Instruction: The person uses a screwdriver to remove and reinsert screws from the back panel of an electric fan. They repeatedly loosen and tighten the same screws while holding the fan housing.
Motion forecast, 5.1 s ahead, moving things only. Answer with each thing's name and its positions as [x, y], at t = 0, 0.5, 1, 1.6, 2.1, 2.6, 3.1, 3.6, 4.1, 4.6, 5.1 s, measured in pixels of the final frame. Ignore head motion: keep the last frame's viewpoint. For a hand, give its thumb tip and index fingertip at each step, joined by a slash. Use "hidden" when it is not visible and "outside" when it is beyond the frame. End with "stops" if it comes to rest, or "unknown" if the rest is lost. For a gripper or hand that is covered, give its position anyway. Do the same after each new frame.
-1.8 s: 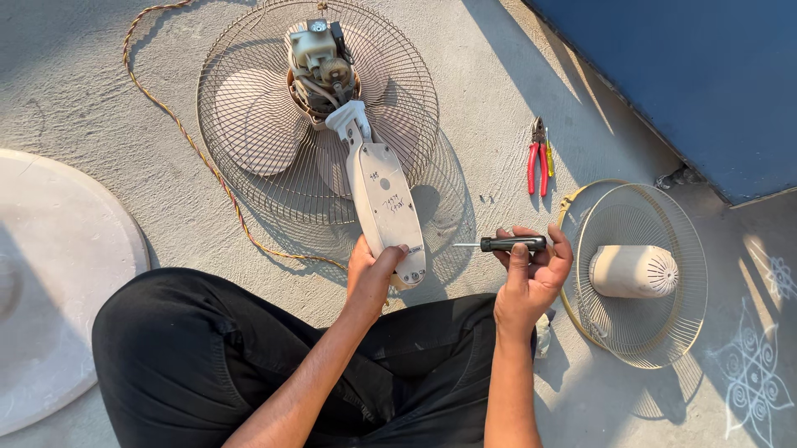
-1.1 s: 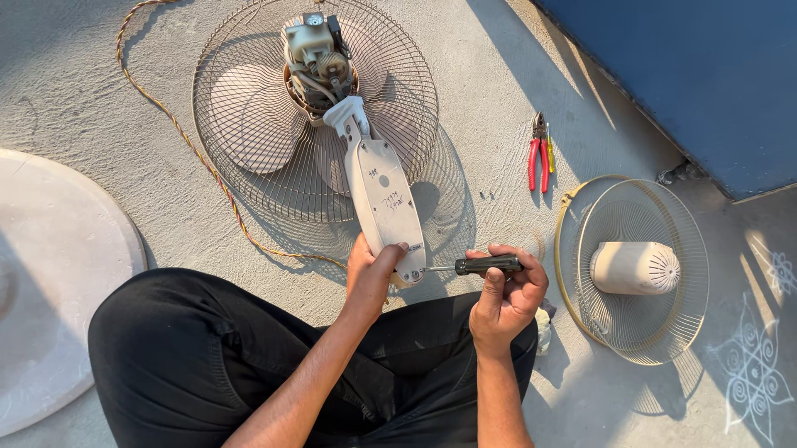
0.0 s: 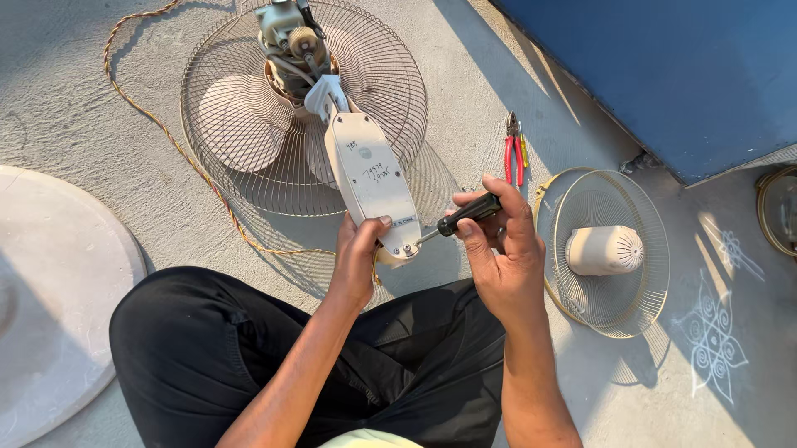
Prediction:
electric fan with white housing and wire guard: [330, 107] [378, 185] [433, 274] [443, 265] [441, 270] [438, 269] [440, 268] [431, 264] [429, 267] [426, 275] [422, 275]
black-handled screwdriver: [462, 218] [555, 329] [594, 435] [603, 425] [597, 412] [592, 404] [612, 412] [603, 409] [587, 411] [581, 411] [574, 396]
left hand: [382, 222]/[381, 204] [444, 315]/[446, 292] [501, 415]/[499, 387] [500, 406]/[501, 386] [500, 403]/[496, 379] [497, 393]/[493, 368] [501, 395]/[497, 371] [495, 395]/[492, 372] [494, 398]/[491, 370] stops
right hand: [461, 224]/[485, 182] [550, 338]/[585, 283] [576, 442]/[599, 396] [579, 426]/[617, 395] [588, 413]/[604, 376] [575, 407]/[592, 370] [588, 418]/[616, 382] [575, 401]/[608, 377] [576, 415]/[592, 377] [565, 413]/[584, 378] [555, 395]/[580, 363]

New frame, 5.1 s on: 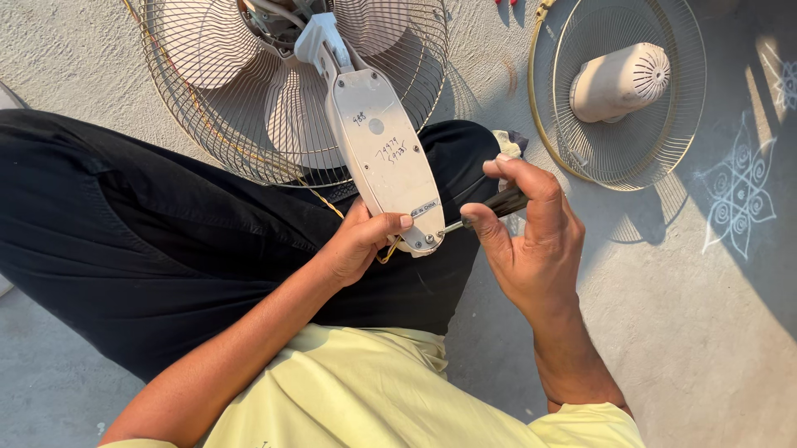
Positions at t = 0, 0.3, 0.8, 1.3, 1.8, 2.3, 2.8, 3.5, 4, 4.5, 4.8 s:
electric fan with white housing and wire guard: [329, 59] [330, 61] [331, 62] [335, 59] [338, 59] [338, 62] [345, 64] [344, 61] [347, 61] [361, 49] [357, 56]
black-handled screwdriver: [489, 210] [488, 212] [485, 212] [494, 219] [497, 227] [494, 237] [480, 233] [489, 241] [488, 247] stops
left hand: [405, 220]/[413, 195] [407, 221]/[416, 195] [411, 223]/[423, 203] [414, 225]/[424, 205] [413, 226]/[424, 204] [418, 228]/[428, 203] [420, 232]/[427, 205] [425, 231]/[432, 214] [420, 232]/[427, 209] [412, 176]/[391, 152] [424, 162]/[411, 136]
right hand: [469, 209]/[505, 168] [461, 213]/[492, 167] [473, 227]/[501, 179] [489, 219]/[506, 185] [497, 230]/[505, 199] [530, 210]/[510, 204] [528, 191]/[539, 213] [545, 218]/[550, 189] [546, 224]/[541, 230] [511, 247]/[507, 246] [513, 240]/[508, 240]

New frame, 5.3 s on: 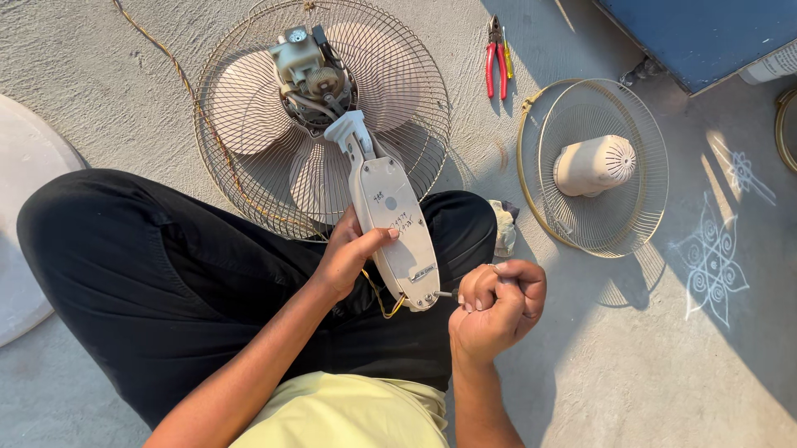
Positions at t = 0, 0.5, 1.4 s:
electric fan with white housing and wire guard: [352, 143] [354, 140] [356, 113]
black-handled screwdriver: [463, 295] [495, 242] hidden
left hand: [390, 234]/[383, 199] [393, 228]/[389, 205] [388, 201]/[398, 195]
right hand: [500, 279]/[499, 270] [522, 202]/[535, 182] [450, 98]/[454, 97]

